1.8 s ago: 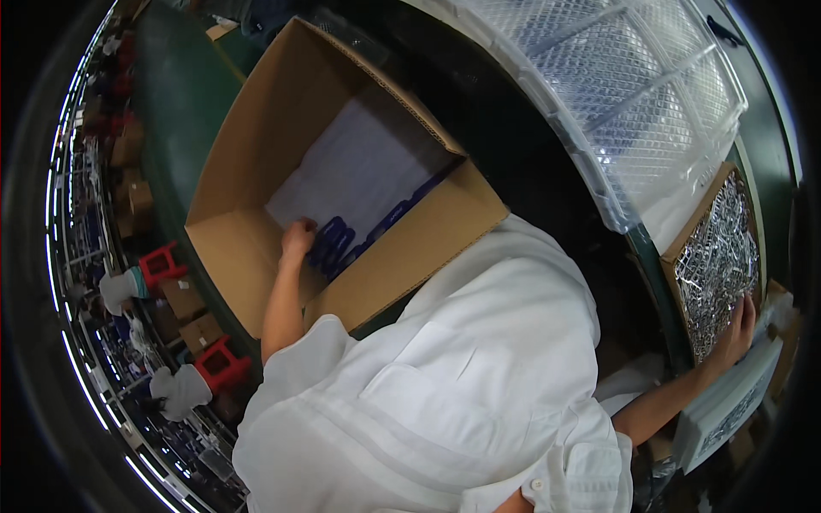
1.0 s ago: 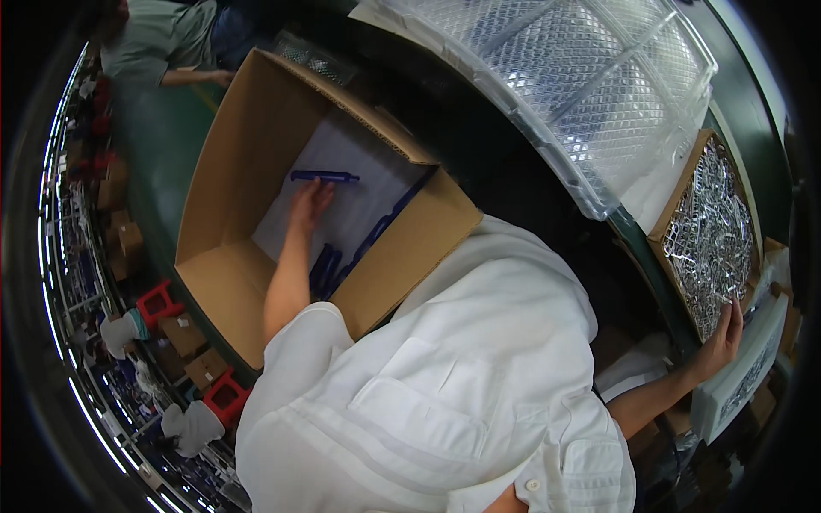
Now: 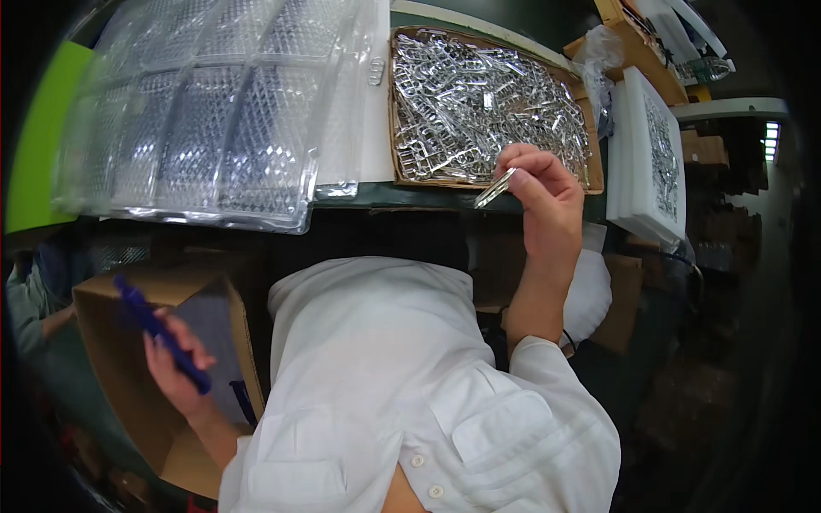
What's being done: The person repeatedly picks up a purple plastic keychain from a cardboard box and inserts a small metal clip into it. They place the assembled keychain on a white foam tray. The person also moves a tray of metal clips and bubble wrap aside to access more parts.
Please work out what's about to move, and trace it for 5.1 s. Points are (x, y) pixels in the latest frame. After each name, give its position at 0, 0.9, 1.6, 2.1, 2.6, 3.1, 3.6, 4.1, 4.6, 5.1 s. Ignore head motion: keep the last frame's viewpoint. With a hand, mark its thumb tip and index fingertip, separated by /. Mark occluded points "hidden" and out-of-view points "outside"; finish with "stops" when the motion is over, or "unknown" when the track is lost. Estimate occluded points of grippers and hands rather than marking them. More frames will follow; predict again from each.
purple plastic housing: (163, 335) (425, 230) (422, 231) (435, 231) (426, 223) (427, 256) (437, 286) (435, 275) outside outside
small chrome clip: (495, 189) (424, 241) (418, 237) (428, 237) (421, 224) (431, 246) (445, 277) (445, 266) outside hidden
left hand: (165, 338)/(167, 308) (403, 269)/(421, 231) (400, 262)/(417, 226) (418, 251)/(419, 239) (410, 227)/(406, 243) (416, 254)/(420, 264) (402, 309)/(411, 262) (396, 309)/(408, 262) outside (123, 23)/outside
right hand: (514, 176)/(513, 163) (452, 228)/(461, 224) (439, 220)/(453, 221) (446, 217)/(476, 187) (430, 213)/(448, 194) (445, 223)/(448, 200) (480, 298)/(488, 218) (476, 280)/(479, 212) (506, 227)/(513, 189) (533, 138)/(538, 119)

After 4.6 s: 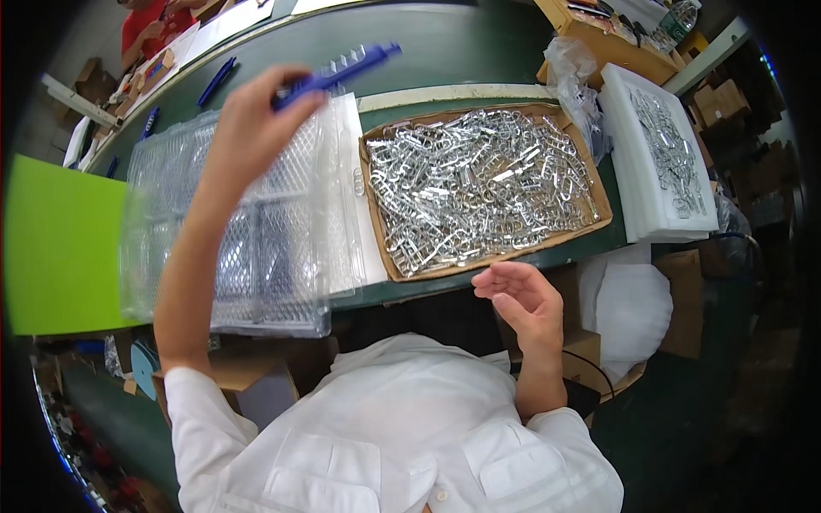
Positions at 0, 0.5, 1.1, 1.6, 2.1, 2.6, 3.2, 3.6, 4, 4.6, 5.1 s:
purple plastic housing: (333, 74) (280, 42) hidden hidden hidden hidden hidden hidden hidden hidden hidden
purple plastic housing: hidden hidden (316, 463) (302, 456) (273, 401) (257, 406) (268, 359) (440, 306) (449, 299) (455, 289) (445, 281)
small chrome clip: hidden hidden hidden hidden hidden (528, 182) (510, 232) (474, 292) (446, 306) (453, 293) (446, 279)
left hand: (315, 101)/(304, 74) (143, 204)/(131, 182) (299, 447)/(295, 445) (296, 450)/(291, 451) (272, 411)/(261, 410) (269, 405)/(267, 404) (292, 386)/(292, 339) (443, 335)/(453, 289) (436, 334)/(453, 293) (444, 303)/(448, 289) (438, 297)/(439, 289)
right hand: (491, 299)/(492, 263) (509, 200)/(507, 181) (478, 160)/(472, 144) (513, 148)/(515, 133) (531, 153)/(531, 137) (535, 186)/(533, 175) (515, 228)/(513, 208) (488, 284)/(497, 270) (463, 291)/(472, 288) (461, 279)/(471, 251) (456, 272)/(461, 249)

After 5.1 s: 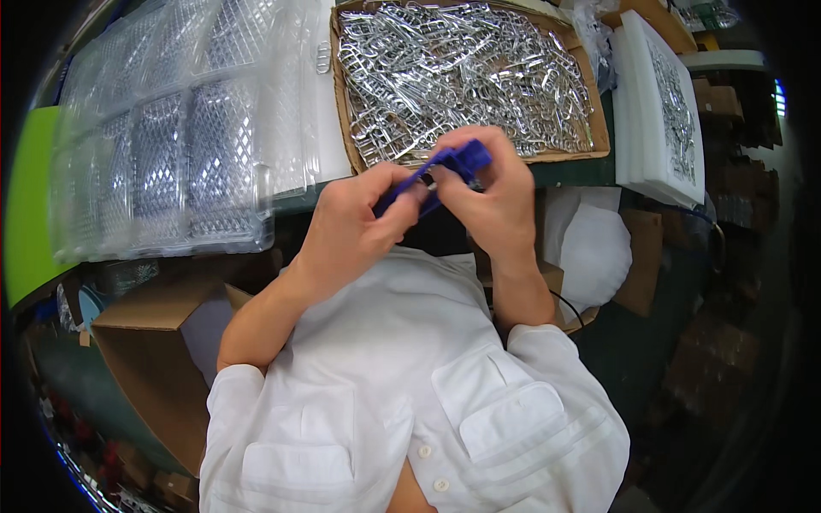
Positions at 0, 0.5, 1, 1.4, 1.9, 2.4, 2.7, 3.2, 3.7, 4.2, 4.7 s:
purple plastic housing: (428, 181) (436, 231) (453, 226) (457, 232) (444, 233) (437, 230) (438, 225) (446, 224) outside outside hidden
small chrome clip: (427, 180) (456, 227) (459, 225) (463, 234) (448, 232) (442, 226) (444, 220) (454, 221) outside hidden hidden
left hand: (416, 201)/(415, 192) (401, 272)/(406, 200) (411, 265)/(425, 217) (412, 271)/(439, 245) (412, 266)/(428, 239) (408, 278)/(399, 232) (409, 274)/(408, 230) (413, 243)/(423, 232) outside (67, 174)/(55, 150) (261, 376)/(253, 371)
right hand: (440, 172)/(451, 145) (483, 222)/(502, 197) (475, 210)/(500, 183) (484, 208)/(499, 175) (475, 215)/(484, 171) (466, 215)/(474, 166) (470, 211)/(477, 164) (480, 203)/(485, 159) (500, 175)/(511, 138) (521, 106)/(522, 88) (521, 71)/(518, 56)

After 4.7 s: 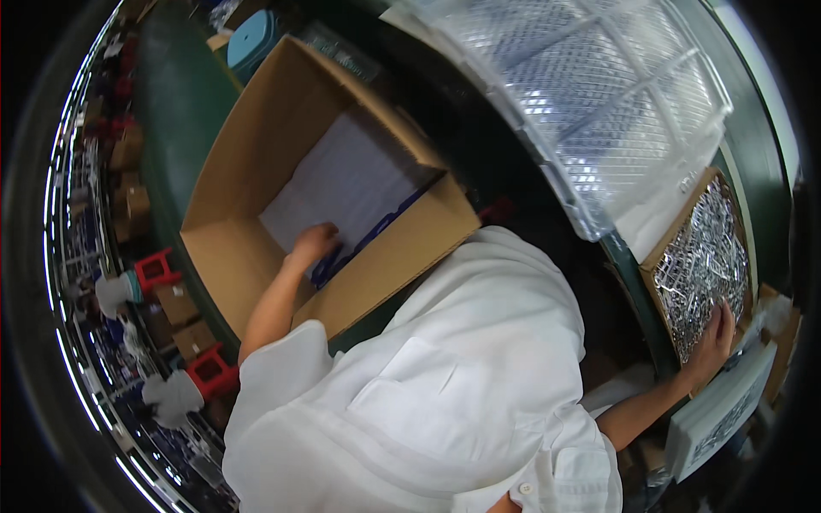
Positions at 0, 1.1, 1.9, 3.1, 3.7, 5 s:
purple plastic housing: (323, 265) (323, 265) (334, 161) (611, 308) (633, 308) (630, 343)
small chrome clip: hidden hidden (713, 344) (621, 311) (631, 309) (651, 360)
left hand: (335, 237)/(333, 225) (345, 167)/(333, 165) (320, 149)/(340, 131) (581, 313)/(620, 298) (624, 311)/(624, 305) (614, 342)/(665, 337)
right hand: (718, 313)/(725, 303) (705, 339)/(713, 327) (716, 356)/(723, 348) (635, 311)/(645, 325) (639, 310)/(667, 301) (654, 358)/(687, 361)

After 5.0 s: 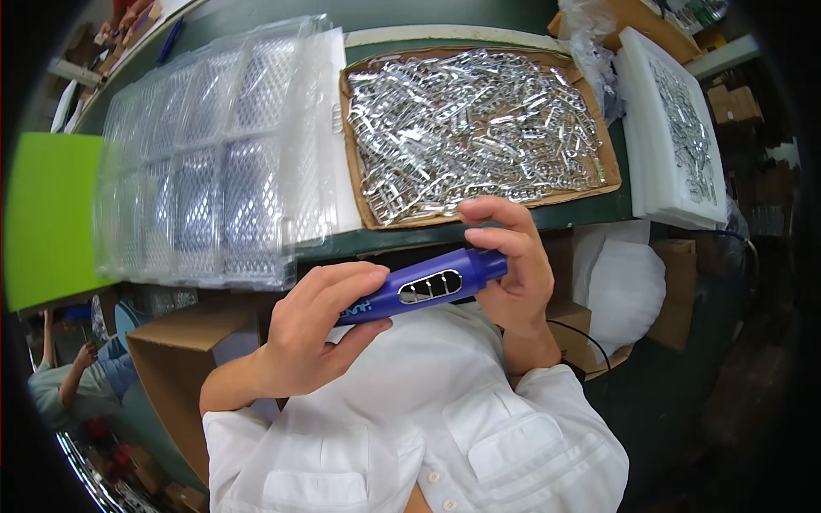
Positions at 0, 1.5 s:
purple plastic housing: (421, 287) outside
left hand: (377, 320)/(381, 273) (279, 403)/(275, 399)
right hand: (463, 263)/(470, 232) (483, 79)/(473, 59)

